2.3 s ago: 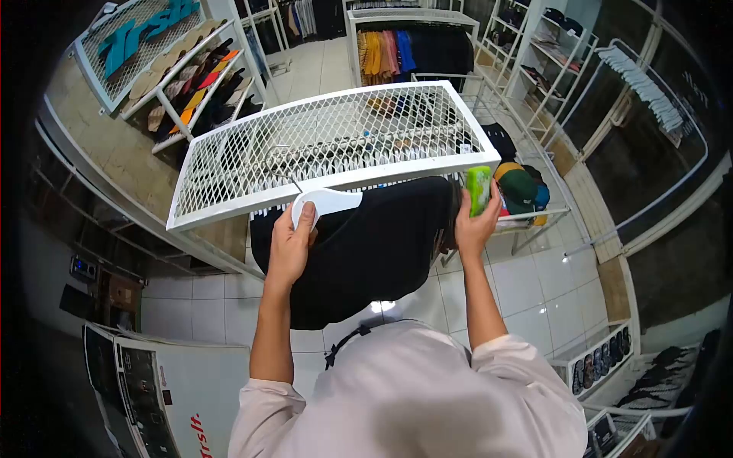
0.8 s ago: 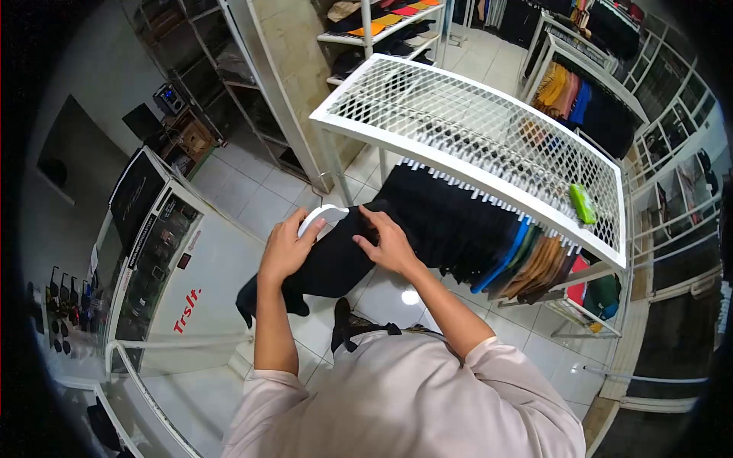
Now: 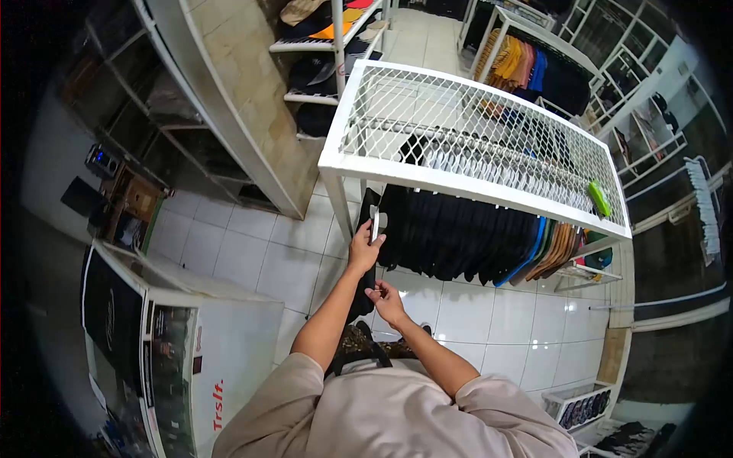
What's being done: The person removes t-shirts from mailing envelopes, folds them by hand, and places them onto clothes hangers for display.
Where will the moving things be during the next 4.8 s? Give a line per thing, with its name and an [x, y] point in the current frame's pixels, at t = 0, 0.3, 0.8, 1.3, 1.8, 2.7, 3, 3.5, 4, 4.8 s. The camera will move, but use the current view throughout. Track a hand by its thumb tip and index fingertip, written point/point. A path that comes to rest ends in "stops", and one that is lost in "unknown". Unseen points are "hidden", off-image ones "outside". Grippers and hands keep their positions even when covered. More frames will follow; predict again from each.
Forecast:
black t-shirt on white hanger: [369, 246] [373, 227] [369, 211] [384, 221] [397, 225] [403, 229] [403, 229] [403, 229] hidden hidden
left hand: [383, 236]/[372, 220] [365, 233]/[366, 227] [363, 221]/[364, 216] [385, 217]/[377, 195] [408, 224]/[403, 197] [485, 309]/[480, 297] [556, 309]/[553, 297] [596, 327]/[592, 321] [633, 299]/[628, 297] [651, 258]/[645, 259]
right hand: [364, 289]/[370, 282] [368, 251]/[374, 240] [369, 214]/[379, 205] [407, 221]/[418, 206] [418, 229]/[423, 216] [517, 309]/[524, 297] [580, 335]/[585, 328] [612, 341]/[614, 336] [642, 321]/[643, 316] [661, 258]/[659, 258]

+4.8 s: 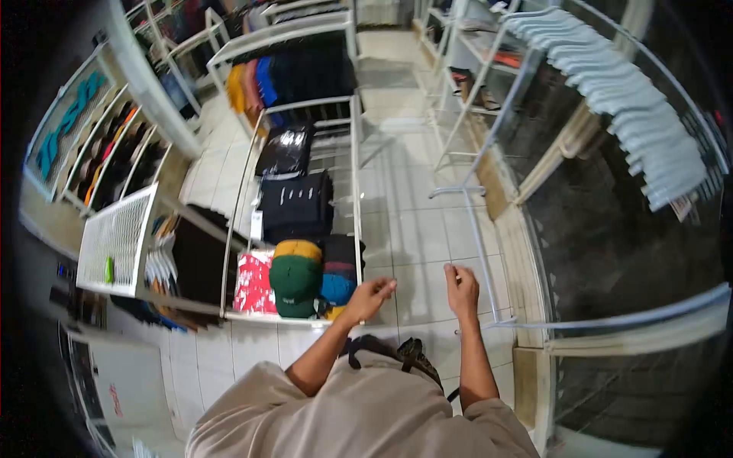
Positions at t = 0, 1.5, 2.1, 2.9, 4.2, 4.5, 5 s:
black Trslt mailing envelope: [284, 151] [284, 151] [284, 148] [290, 129] [402, 344] [396, 404] outside
left hand: [390, 282]/[389, 283] [319, 143]/[317, 148] [302, 160]/[296, 158] [310, 127]/[307, 131] [444, 371]/[433, 381] [437, 421]/[430, 428] outside
right hand: [451, 268]/[450, 267] [321, 131]/[322, 134] [321, 141]/[323, 144] [297, 132]/[305, 134] [365, 334]/[355, 349] [356, 400]/[343, 415] outside

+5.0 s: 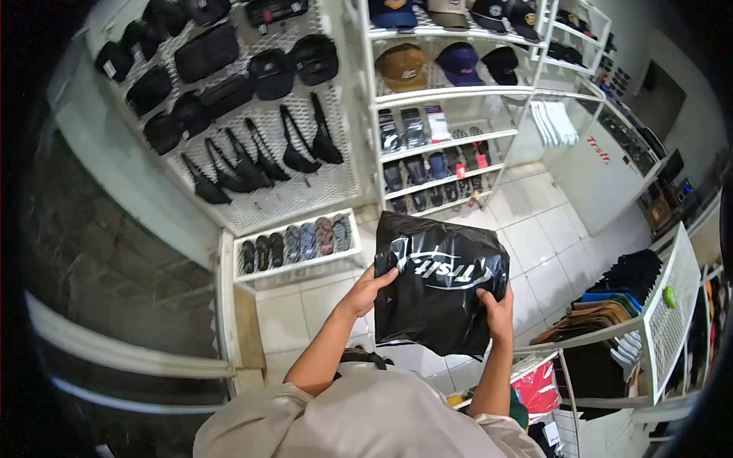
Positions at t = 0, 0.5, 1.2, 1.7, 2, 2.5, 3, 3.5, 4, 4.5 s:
black Trslt mailing envelope: [440, 284] [525, 217] [613, 214] [658, 227] [671, 241] [691, 260] [689, 252] [685, 264] [684, 265] [678, 274]
left hand: [395, 271]/[402, 260] [499, 193]/[505, 191] [605, 186]/[607, 190] [656, 200]/[657, 204] [674, 212]/[676, 217] [694, 227]/[696, 230] [686, 229]/[682, 228] [683, 242]/[683, 243] stops
right hand: [479, 292]/[484, 274] [554, 232]/[563, 226] [630, 233]/[635, 234] [675, 242]/[677, 244] [691, 251]/[692, 256] [706, 266]/[708, 275] [680, 271]/[682, 281] [680, 272]/[678, 278] [676, 280]/[677, 289] [686, 289]/[683, 297]

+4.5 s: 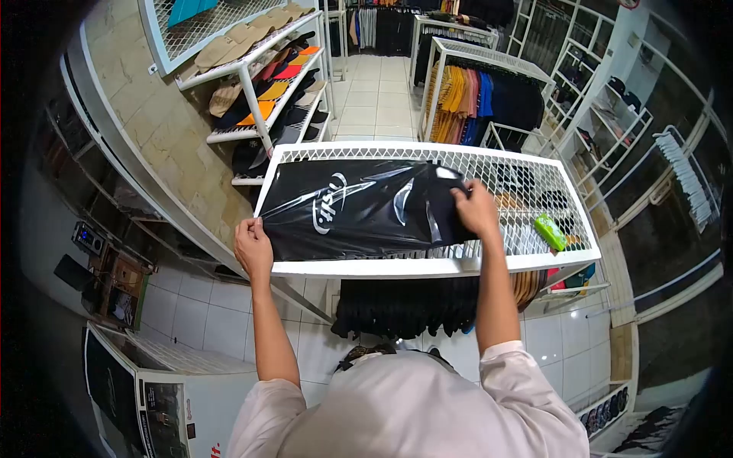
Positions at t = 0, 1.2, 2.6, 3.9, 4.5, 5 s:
black Trslt mailing envelope: [346, 211] [305, 222] [201, 434] [103, 382] [134, 382] [124, 386]
black t-shirt with pink print: [451, 204] [449, 202] [430, 179] stops
left hand: [257, 219]/[255, 224] [288, 272]/[292, 262] outside unknown
right hand: [454, 189]/[465, 189] [429, 249]/[437, 241] outside [58, 342]/[59, 337] [94, 343]/[93, 328] [107, 361]/[108, 348]

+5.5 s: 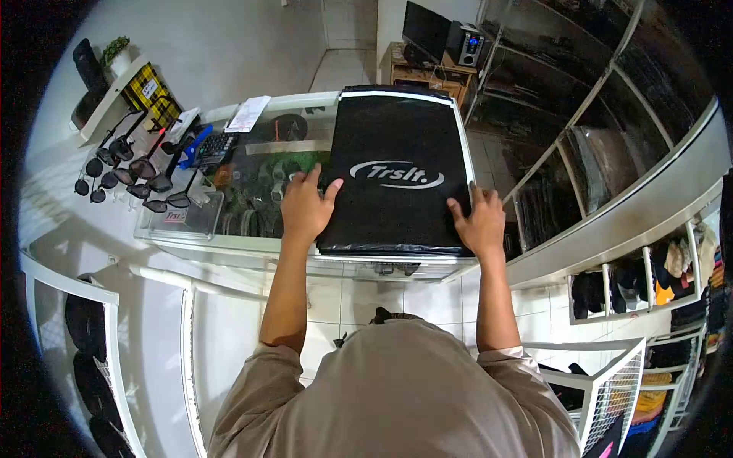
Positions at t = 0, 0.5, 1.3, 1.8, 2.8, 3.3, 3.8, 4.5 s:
black t-shirt with pink print: [609, 442] [609, 442] [609, 442] [609, 442] [609, 442] [591, 452] [585, 441] [580, 440]
left hand: [341, 185]/[320, 175] [373, 212]/[358, 183] [333, 225]/[320, 205] [322, 261]/[297, 236] [525, 412]/[531, 401] outside [618, 433]/[623, 428] [602, 447]/[599, 439]
right hand: [453, 201]/[477, 183] [421, 210]/[449, 183] [451, 227]/[473, 210] [456, 261]/[480, 240] [548, 443]/[562, 438] outside outside outside

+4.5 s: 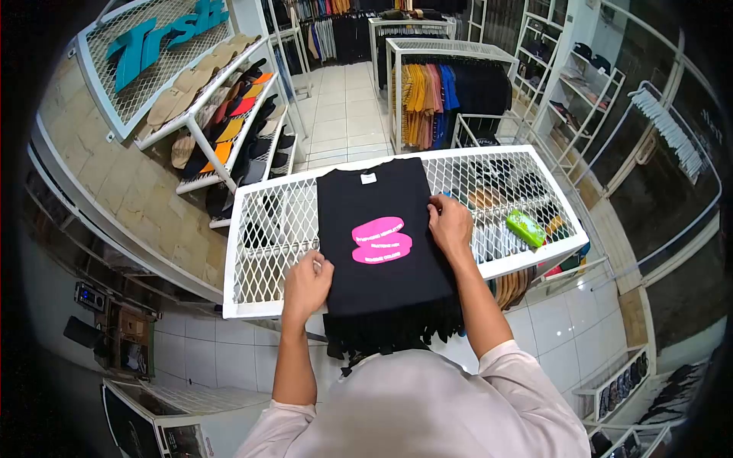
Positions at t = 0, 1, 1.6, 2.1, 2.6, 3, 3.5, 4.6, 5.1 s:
black t-shirt with pink print: [384, 238] [386, 241] [376, 191] [372, 214] [371, 194] [369, 187] [376, 242] [383, 246] [385, 243]
left hand: [329, 260]/[320, 265] [338, 182]/[343, 187] [311, 125]/[306, 137] [346, 283]/[321, 234] [330, 198]/[304, 180] [314, 194]/[308, 199] [326, 238]/[301, 223] [397, 215]/[385, 205] [422, 172]/[406, 166]
right hand: [430, 206]/[434, 201] [403, 173]/[413, 173] [397, 119]/[409, 120] [417, 253]/[441, 219] [407, 170]/[425, 162] [419, 175]/[427, 188] [427, 226]/[448, 211] [445, 304]/[460, 292] [436, 300]/[453, 301]

